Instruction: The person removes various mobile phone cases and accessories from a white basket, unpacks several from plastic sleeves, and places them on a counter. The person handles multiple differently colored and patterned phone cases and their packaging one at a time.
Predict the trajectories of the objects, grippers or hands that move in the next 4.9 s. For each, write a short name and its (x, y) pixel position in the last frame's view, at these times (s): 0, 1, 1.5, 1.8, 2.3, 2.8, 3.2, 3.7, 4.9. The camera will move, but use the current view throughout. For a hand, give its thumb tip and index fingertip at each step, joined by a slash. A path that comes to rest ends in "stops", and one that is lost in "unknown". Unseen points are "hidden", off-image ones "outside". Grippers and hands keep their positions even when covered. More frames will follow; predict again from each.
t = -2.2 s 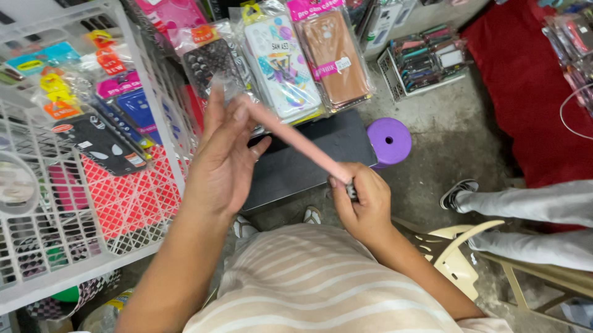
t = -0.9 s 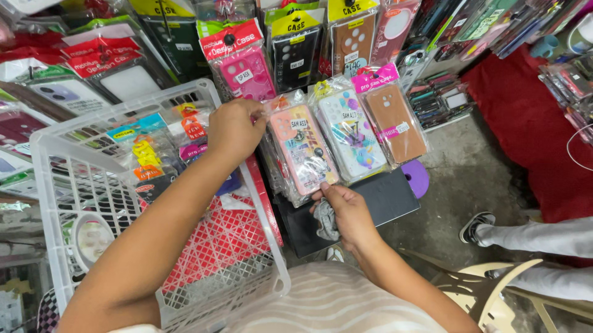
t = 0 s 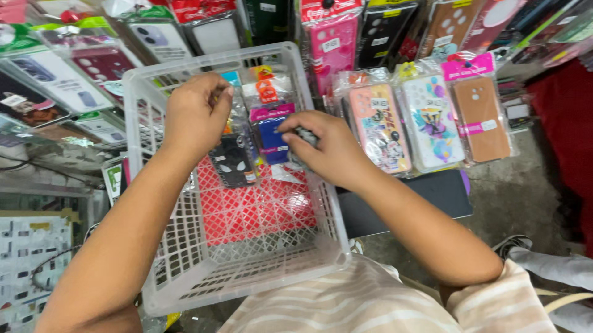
black Spider-Man phone case with orange tag: (231, 157) (228, 150) (264, 146) (375, 173) (434, 241) (428, 238) (414, 250) (431, 247) (422, 233)
crumpled grey cloth: (304, 141) (308, 152) (311, 160) (471, 199) (537, 255) (554, 245) (528, 248) (531, 225) (524, 232)
left hand: (228, 93)/(225, 91) (207, 121)/(203, 115) (231, 116)/(218, 109) (341, 215)/(327, 159) (533, 262)/(515, 202) (466, 222)/(482, 209) (450, 223)/(468, 220) (475, 218)/(485, 205) (475, 237)/(470, 209)
right hand: (287, 141)/(285, 131) (241, 134)/(237, 129) (299, 118)/(294, 108) (476, 149)/(462, 148) (521, 229)/(509, 223) (549, 225)/(557, 227) (504, 225)/(537, 220) (522, 206)/(541, 191) (517, 226)/(527, 204)

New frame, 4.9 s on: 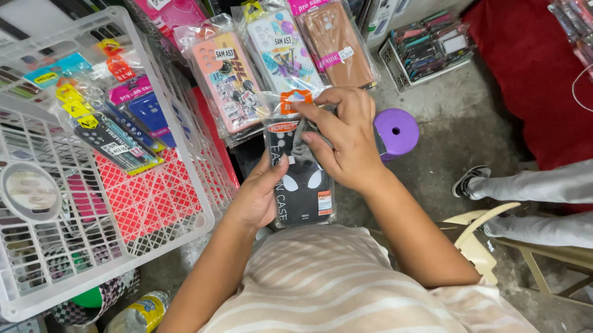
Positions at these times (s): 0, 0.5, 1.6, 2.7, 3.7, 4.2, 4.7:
black Spider-Man phone case with orange tag: (301, 171) (288, 158) (305, 165) (287, 140) (306, 155) (298, 153) (309, 174)
crumpled grey cloth: (308, 141) (303, 170) (340, 130) (292, 192) (383, 146) (283, 162) (319, 122)
left hand: (285, 158)/(295, 133) (269, 140)/(283, 120) (267, 136)/(309, 131) (266, 128)/(271, 107) (307, 152)/(293, 113) (314, 177)/(318, 148) (316, 177)/(320, 148)
right hand: (302, 136)/(301, 110) (316, 165)/(295, 131) (360, 128)/(348, 110) (303, 221)/(295, 204) (396, 143)/(393, 136) (289, 175)/(282, 163) (329, 134)/(320, 122)

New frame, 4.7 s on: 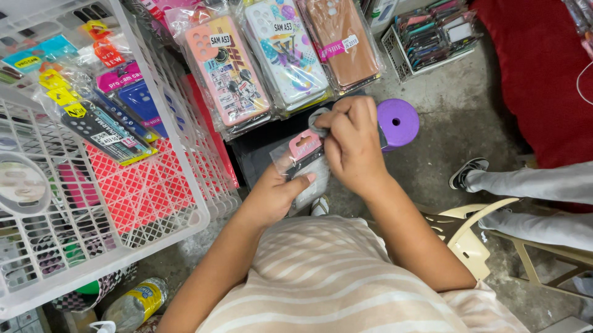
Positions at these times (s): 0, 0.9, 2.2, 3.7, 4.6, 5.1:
black Spider-Man phone case with orange tag: (309, 174) (309, 159) (288, 146) (291, 40) (302, 45) (302, 45)
crumpled grey cloth: (320, 121) (290, 150) (369, 163) (309, 115) (249, 143) (67, 113)
left hand: (315, 177)/(320, 147) (271, 117)/(292, 100) (228, 102)/(262, 93) (254, 3)/outside (112, 22)/(135, 4) (24, 77)/(5, 50)
right hand: (330, 134)/(321, 122) (317, 179)/(288, 162) (375, 172)/(374, 147) (306, 80)/(295, 95) (234, 148)/(232, 136) (49, 112)/(42, 105)

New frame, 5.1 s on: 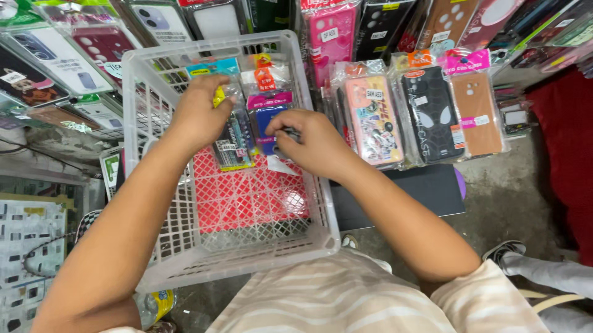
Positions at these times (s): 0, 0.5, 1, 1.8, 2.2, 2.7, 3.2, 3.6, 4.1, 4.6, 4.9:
black and teal phone case with yellow tag: (232, 141) (232, 141) (232, 141) (232, 139) (231, 143) (375, 212) (454, 242) (441, 246) (417, 249) (425, 259) (435, 252)
crumpled grey cloth: (287, 141) (229, 109) (238, 111) (243, 134) (260, 136) (505, 217) (576, 253) (528, 247) (515, 241) (493, 222) (509, 217)
left hand: (233, 99)/(227, 76) (204, 115)/(200, 100) (198, 113)/(198, 99) (199, 116)/(196, 81) (208, 139)/(186, 70) (376, 254)/(387, 179) (520, 264)/(510, 213) (509, 236)/(514, 215) (471, 219)/(477, 212) (462, 212)/(481, 207) (467, 206)/(488, 204)
right hand: (276, 137)/(270, 131) (229, 123)/(228, 94) (233, 125)/(238, 100) (237, 124)/(239, 120) (250, 122)/(253, 114) (497, 193)/(496, 182) (565, 235)/(566, 231) (522, 231)/(520, 225) (513, 235)/(524, 218) (494, 213)/(509, 190) (521, 209)/(531, 190)

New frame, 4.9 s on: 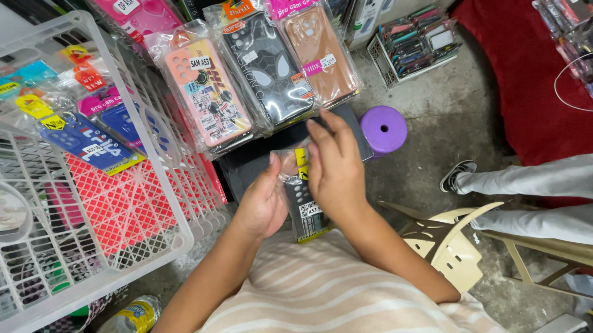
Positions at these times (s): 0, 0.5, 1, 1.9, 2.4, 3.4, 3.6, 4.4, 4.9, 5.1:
black and teal phone case with yellow tag: (307, 203) (313, 204) (320, 197) (309, 192) (292, 171) (313, 158) (353, 146) (303, 189) (293, 204) (297, 201)
crumpled grey cloth: (308, 155) (336, 140) (350, 132) (296, 159) (283, 208) (367, 225) (429, 176) (304, 194) (285, 175) (298, 158)
left hand: (271, 154)/(309, 146) (268, 150)/(307, 134) (311, 178)/(322, 155) (277, 146)/(311, 148) (254, 136)/(301, 134) (246, 144)/(275, 122) (269, 154)/(284, 140) (314, 182)/(308, 139) (304, 201)/(309, 151) (300, 204)/(303, 162)
right hand: (313, 145)/(311, 122) (338, 125)/(334, 119) (369, 107)/(350, 112) (312, 183)/(298, 159) (301, 230)/(284, 209) (348, 208)/(372, 214) (417, 166)/(434, 164) (335, 200)/(312, 190) (297, 194)/(283, 176) (307, 176)/(293, 157)

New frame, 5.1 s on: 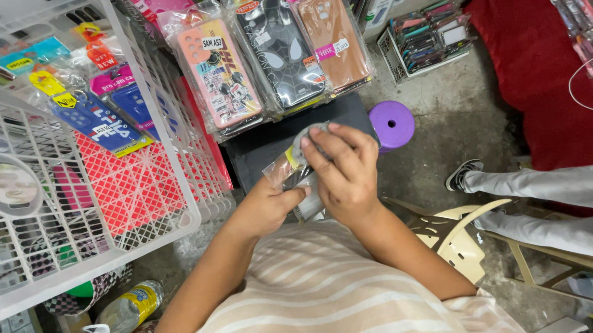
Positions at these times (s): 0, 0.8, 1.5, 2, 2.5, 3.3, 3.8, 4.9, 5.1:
black and teal phone case with yellow tag: (304, 190) (322, 182) (311, 176) (300, 165) (293, 163) (327, 81) (221, 66) (314, 171) (309, 171)
crumpled grey cloth: (308, 143) (332, 118) (303, 172) (323, 210) (339, 220) (360, 167) (277, 153) (379, 186) (359, 176)
left hand: (307, 192)/(311, 151) (287, 128)/(314, 117) (272, 113)/(300, 102) (248, 113)/(281, 103) (227, 110)/(264, 99) (317, 130)/(287, 81) (212, 107)/(182, 56) (288, 213)/(271, 178) (285, 195)/(274, 182)
right hand: (316, 162)/(303, 142) (352, 130)/(341, 108) (320, 194)/(298, 177) (340, 236)/(321, 221) (333, 225)/(341, 202) (363, 142)/(355, 130) (261, 125)/(252, 140) (364, 169)/(352, 166) (348, 164)/(340, 160)

